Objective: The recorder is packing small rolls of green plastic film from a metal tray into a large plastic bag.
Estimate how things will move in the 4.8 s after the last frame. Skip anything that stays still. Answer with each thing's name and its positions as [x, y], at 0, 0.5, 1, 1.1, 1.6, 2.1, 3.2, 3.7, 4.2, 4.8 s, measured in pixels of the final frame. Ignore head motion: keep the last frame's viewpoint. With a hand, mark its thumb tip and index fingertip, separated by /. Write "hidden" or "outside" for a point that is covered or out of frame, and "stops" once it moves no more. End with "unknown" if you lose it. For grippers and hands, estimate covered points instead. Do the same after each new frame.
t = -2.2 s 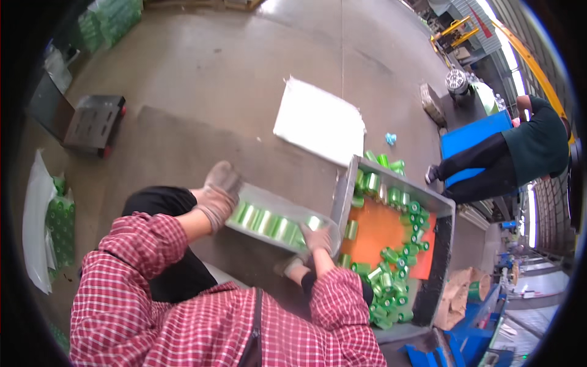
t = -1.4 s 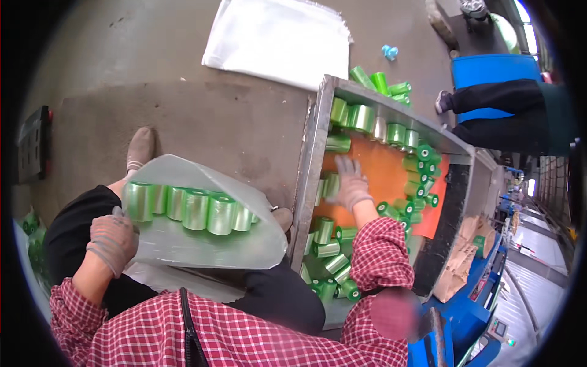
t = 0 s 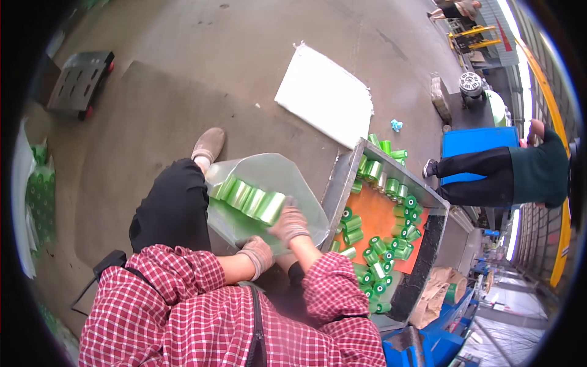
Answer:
large translucent plastic bag: [261, 204] [257, 210] [279, 214] stops
green film roll: [271, 207] [288, 219] [307, 227] [307, 227] [307, 227] [307, 227] hidden hidden hidden hidden
green film roll: hidden hidden hidden hidden [369, 198] [276, 213] hidden hidden hidden hidden
green film roll: [357, 185] [357, 185] [357, 185] [357, 185] [353, 184] [379, 253] hidden hidden hidden hidden
left hand: [259, 263]/[257, 259] [259, 250]/[256, 248] [228, 213]/[245, 178] [258, 210]/[275, 180] [366, 214]/[367, 184] [283, 229]/[257, 203] [222, 114]/[223, 117] [187, 119]/[184, 114] [202, 114]/[202, 108] unknown
right hand: [270, 231]/[293, 198] [303, 227]/[305, 224] [367, 204]/[376, 198] [358, 209]/[371, 206] [367, 188]/[368, 187] [380, 259]/[379, 247] [373, 234]/[369, 234] [378, 247]/[371, 247] [386, 243]/[380, 241] [373, 240]/[369, 237]

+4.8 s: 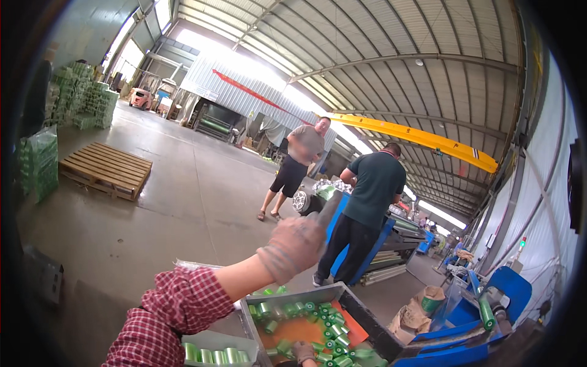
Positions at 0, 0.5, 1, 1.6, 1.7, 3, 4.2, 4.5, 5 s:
left hand: [317, 239]/[327, 196] [154, 310]/[152, 298] [166, 294]/[164, 288] [162, 313]/[160, 313] [159, 316]/[158, 317] [157, 318]/[153, 316] [181, 310]/[181, 308] [179, 310]/[176, 309] [167, 306]/[164, 306]
right hand: [295, 342]/[293, 344] [279, 338]/[280, 336] [278, 330]/[275, 333] [267, 322]/[264, 322] [267, 323]/[264, 323] [298, 337]/[295, 337] [288, 336]/[286, 340] [286, 347]/[287, 348] [302, 353]/[301, 354]

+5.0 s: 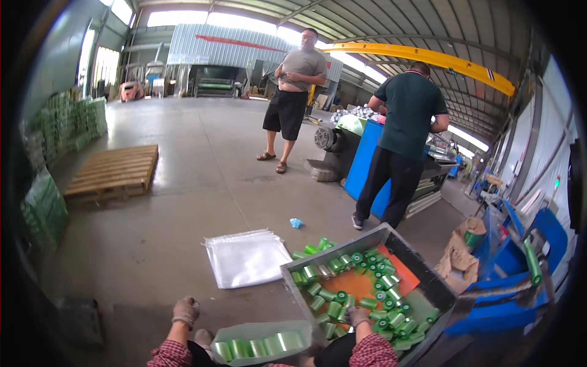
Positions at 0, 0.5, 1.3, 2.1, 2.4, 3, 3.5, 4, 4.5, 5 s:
large translucent plastic bag: [261, 342] [261, 342] [242, 341] [252, 338] [250, 341] [250, 331] [257, 333] [257, 333] [257, 335] [258, 348]
green film roll: hidden hidden hidden hidden hidden hidden [312, 287] [329, 279] [224, 339] [230, 328]
left hand: [192, 306]/[189, 306] [165, 326]/[162, 324] [206, 351]/[201, 349] [198, 332]/[188, 334] [189, 330]/[187, 330] [190, 355]/[185, 338] [147, 353]/[145, 344] [242, 351]/[233, 330] [215, 344]/[202, 325] [203, 327]/[196, 307]
right hand: [341, 308]/[340, 310] [320, 302]/[319, 305] [286, 330]/[287, 330] [301, 321]/[310, 318] [297, 321]/[301, 319] [294, 322]/[298, 316] [313, 306]/[318, 297] [341, 286]/[336, 284] [225, 349]/[242, 340] [325, 291]/[335, 289]

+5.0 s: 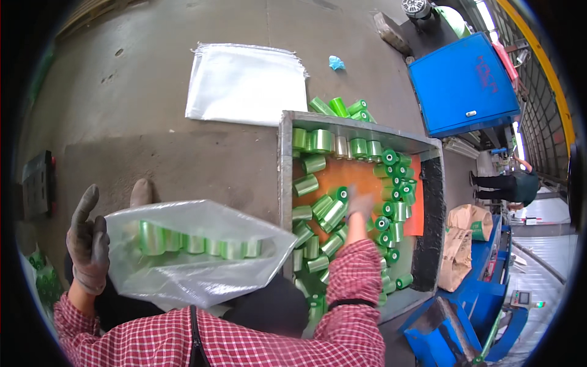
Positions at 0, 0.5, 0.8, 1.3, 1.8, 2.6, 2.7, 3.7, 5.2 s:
large translucent plastic bag: [197, 252] [197, 252] [197, 252] [210, 254] [192, 257] [182, 277] [182, 277] [185, 255] [211, 241]
green film roll: hidden [335, 187] [179, 256] [180, 237] [180, 237] hidden hidden hidden hidden
green film roll: hidden [346, 207] [374, 234] [207, 262] [204, 240] hidden hidden hidden hidden
left hand: [106, 230]/[98, 186] [346, 209]/[334, 180] [179, 277]/[187, 235] [223, 277]/[219, 258] [196, 275]/[194, 243] [219, 244]/[223, 219] [219, 242]/[223, 217] [128, 244]/[119, 200] [201, 301]/[202, 296]
right hand: [343, 193]/[356, 196] [334, 192]/[347, 186] [371, 236]/[376, 226] [215, 264]/[221, 244] [321, 182]/[331, 174] [195, 314]/[218, 256] [195, 308]/[217, 254] [209, 191]/[214, 182] [198, 269]/[216, 224]

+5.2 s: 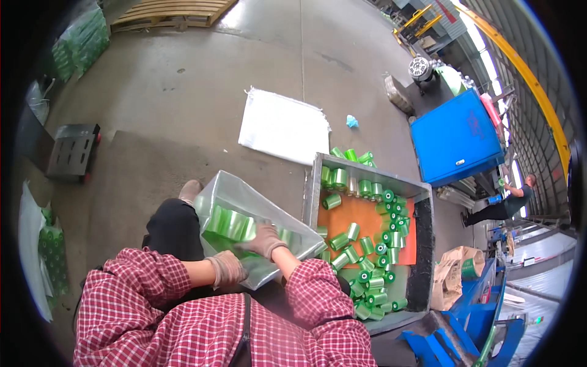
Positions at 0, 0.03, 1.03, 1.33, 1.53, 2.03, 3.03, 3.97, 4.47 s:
large translucent plastic bag: [252, 229] [254, 230] [245, 229] [247, 228] [243, 225] [243, 233] [253, 225] [265, 213] [280, 209]
green film roll: hidden hidden hidden hidden hidden hidden [376, 247] [248, 204] hidden
green film roll: hidden hidden hidden hidden hidden hidden [342, 220] [329, 216] hidden
left hand: [233, 277]/[233, 276] [232, 276]/[234, 274] [190, 207]/[197, 192] [183, 212]/[196, 196] [184, 212]/[198, 194] [180, 219]/[187, 202] [234, 272]/[246, 245] [233, 206]/[235, 207] [256, 190]/[249, 191]
right hand: [240, 247]/[257, 217] [251, 248]/[265, 223] [296, 256]/[294, 222] [212, 223]/[236, 212] [191, 212]/[213, 209] [311, 192]/[314, 186] [394, 242]/[378, 230] [327, 209]/[339, 199] [321, 212]/[337, 203]

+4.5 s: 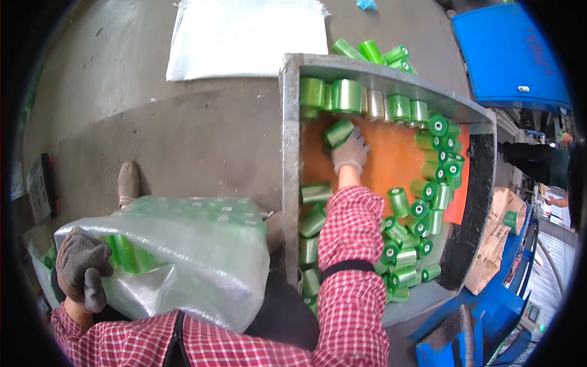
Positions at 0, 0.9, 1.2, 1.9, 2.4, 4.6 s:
large translucent plastic bag: [174, 261] [161, 295] [161, 295] [161, 295] [157, 279] [173, 265]
green film roll: hidden [330, 194] [327, 230] [207, 236] hidden hidden
green film roll: hidden hidden hidden [351, 355] [207, 252] hidden
left hand: [93, 275]/[99, 260] [175, 345]/[178, 329] [340, 250]/[287, 150] [216, 235]/[191, 219] [190, 270]/[192, 257] [151, 255]/[148, 230]
right hand: [331, 154]/[358, 137] [322, 193]/[335, 190] [325, 200]/[333, 176] outside/[363, 307] [207, 270]/[220, 229] [184, 276]/[219, 243]

